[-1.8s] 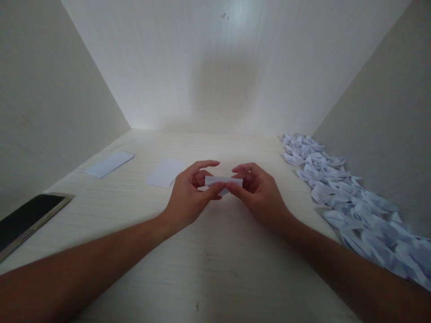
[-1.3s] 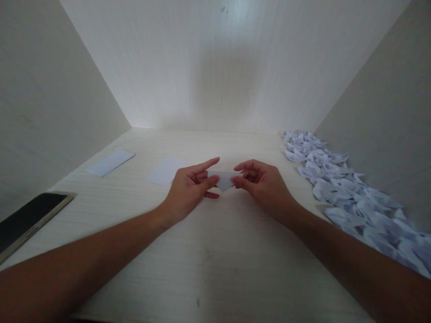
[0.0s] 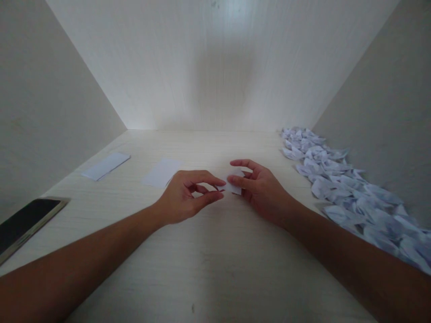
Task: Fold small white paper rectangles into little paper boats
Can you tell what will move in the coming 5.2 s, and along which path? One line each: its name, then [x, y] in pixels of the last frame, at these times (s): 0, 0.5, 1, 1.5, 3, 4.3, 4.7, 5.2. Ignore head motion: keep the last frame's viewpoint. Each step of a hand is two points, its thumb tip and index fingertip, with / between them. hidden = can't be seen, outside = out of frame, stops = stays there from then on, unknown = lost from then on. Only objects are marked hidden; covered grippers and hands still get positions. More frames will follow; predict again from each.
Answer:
small folded white paper: [234, 181] [230, 183] [230, 187] [230, 184] [224, 171] [228, 171] [227, 173] [222, 162]
left hand: [225, 194]/[228, 186] [220, 180]/[221, 177] [220, 178]/[216, 178] [219, 181]/[220, 186] [215, 176]/[206, 178] [213, 177]/[216, 178] [218, 183]/[220, 177] [210, 168]/[210, 167]
right hand: [228, 177]/[231, 163] [229, 166]/[226, 172] [219, 180]/[223, 187] [225, 183]/[226, 188] [236, 160]/[233, 164] [236, 167]/[240, 160] [234, 168]/[241, 164] [232, 171]/[233, 163]

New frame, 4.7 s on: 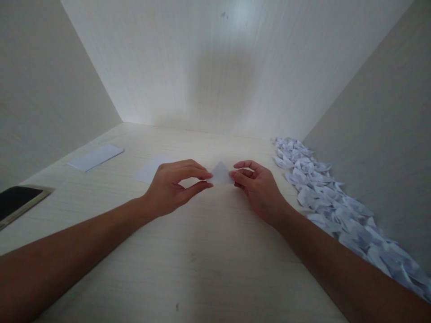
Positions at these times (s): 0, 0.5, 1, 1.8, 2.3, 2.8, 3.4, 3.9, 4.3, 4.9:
small folded white paper: [221, 175] [217, 164] [217, 166] [217, 167] [218, 168] [218, 167] [221, 174] [220, 177] [216, 169] [217, 164]
left hand: [212, 184]/[214, 179] [205, 169]/[206, 168] [208, 173]/[208, 173] [209, 173]/[204, 172] [209, 171]/[204, 170] [209, 173]/[203, 168] [211, 175]/[205, 168] [215, 176]/[199, 170] [209, 172]/[196, 170] [206, 165]/[205, 168]
right hand: [229, 171]/[235, 168] [226, 174]/[227, 166] [225, 172]/[226, 172] [223, 170]/[229, 174] [221, 174]/[230, 168] [221, 173]/[230, 170] [215, 178]/[220, 181] [215, 180]/[217, 190] [221, 170]/[221, 178] [226, 168]/[228, 170]

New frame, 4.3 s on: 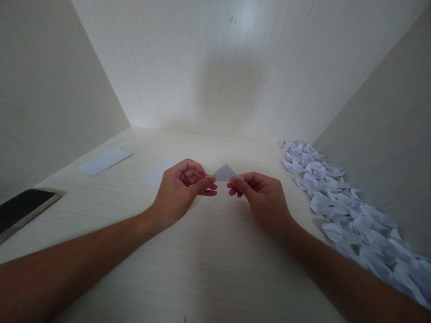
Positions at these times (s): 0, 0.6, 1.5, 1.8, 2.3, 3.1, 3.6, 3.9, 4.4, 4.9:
small folded white paper: [224, 174] [225, 169] [214, 196] [217, 192] [218, 190] [219, 188] [220, 192] [221, 188] [220, 183] [220, 179]
left hand: [217, 178]/[204, 175] [214, 170]/[213, 173] [201, 193]/[204, 186] [205, 191]/[207, 184] [208, 187]/[210, 179] [212, 188]/[214, 183] [215, 191]/[217, 186] [213, 187]/[219, 183] [206, 182]/[216, 185] [204, 178]/[217, 182]
right hand: [229, 176]/[230, 183] [235, 173]/[237, 176] [233, 193]/[232, 189] [228, 188]/[229, 183] [230, 186]/[232, 183] [231, 186]/[228, 184] [230, 192]/[226, 189] [233, 186]/[227, 183] [240, 182]/[224, 186] [243, 184]/[222, 186]

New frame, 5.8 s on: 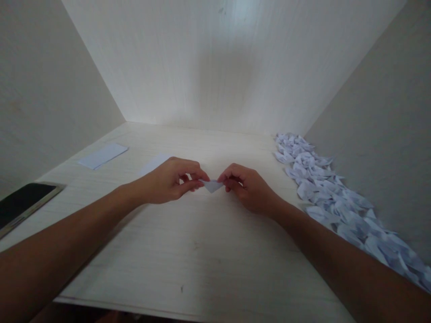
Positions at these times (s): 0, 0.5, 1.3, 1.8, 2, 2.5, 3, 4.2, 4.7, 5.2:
small folded white paper: [213, 186] [211, 195] [214, 193] [216, 168] [217, 168] [216, 166] [215, 167] [220, 176] [213, 173] [211, 174]
left hand: [204, 183]/[209, 183] [203, 194]/[202, 195] [203, 189]/[202, 191] [205, 160]/[204, 167] [207, 163]/[207, 163] [204, 160]/[205, 153] [204, 161]/[205, 155] [206, 163]/[221, 151] [203, 157]/[221, 146] [203, 156]/[224, 145]
right hand: [230, 181]/[219, 183] [222, 190]/[217, 193] [225, 190]/[228, 194] [229, 164]/[228, 173] [229, 163]/[230, 170] [228, 164]/[228, 163] [226, 167]/[219, 159] [218, 183]/[216, 180] [218, 179]/[217, 186] [216, 181]/[214, 186]

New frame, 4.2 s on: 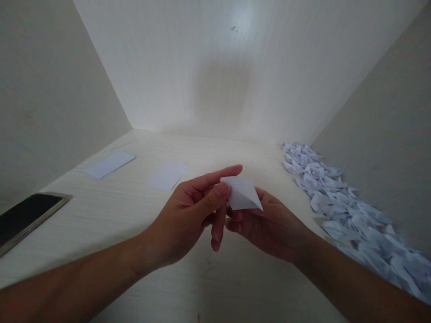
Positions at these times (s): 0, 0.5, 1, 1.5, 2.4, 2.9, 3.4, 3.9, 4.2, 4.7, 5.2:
small folded white paper: [241, 194] [233, 190] [230, 191] [231, 196] [236, 192] [229, 194] [237, 191] [244, 196] [243, 197] [230, 189] [227, 194]
left hand: [229, 182]/[243, 168] [224, 174]/[241, 162] [224, 173]/[245, 161] [225, 178]/[248, 167] [224, 176]/[246, 168] [222, 177]/[243, 171] [229, 183]/[236, 178] [236, 190]/[237, 196] [235, 193]/[237, 195] [226, 194]/[235, 194] [231, 192]/[230, 189]
right hand: [238, 201]/[235, 197] [238, 197]/[235, 202] [236, 199]/[232, 202] [237, 199]/[228, 206] [240, 196]/[233, 202] [237, 194]/[233, 201] [244, 185]/[242, 190] [242, 182]/[241, 183] [240, 182]/[242, 188] [232, 199]/[228, 195] [228, 197]/[227, 200]

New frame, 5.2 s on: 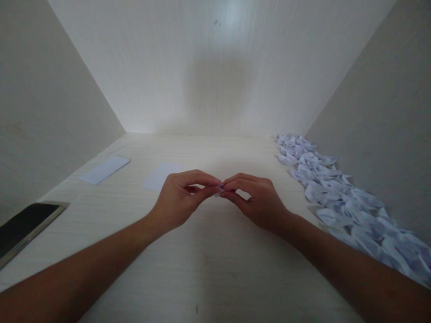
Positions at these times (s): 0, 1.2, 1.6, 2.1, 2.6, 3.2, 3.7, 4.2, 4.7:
left hand: [223, 187]/[222, 185] [222, 189]/[215, 185] [219, 187]/[217, 188] [216, 188]/[216, 188] [218, 188]/[215, 185] [216, 185]/[210, 179] [216, 186]/[208, 180] [219, 188]/[214, 183] [219, 193]/[213, 186]

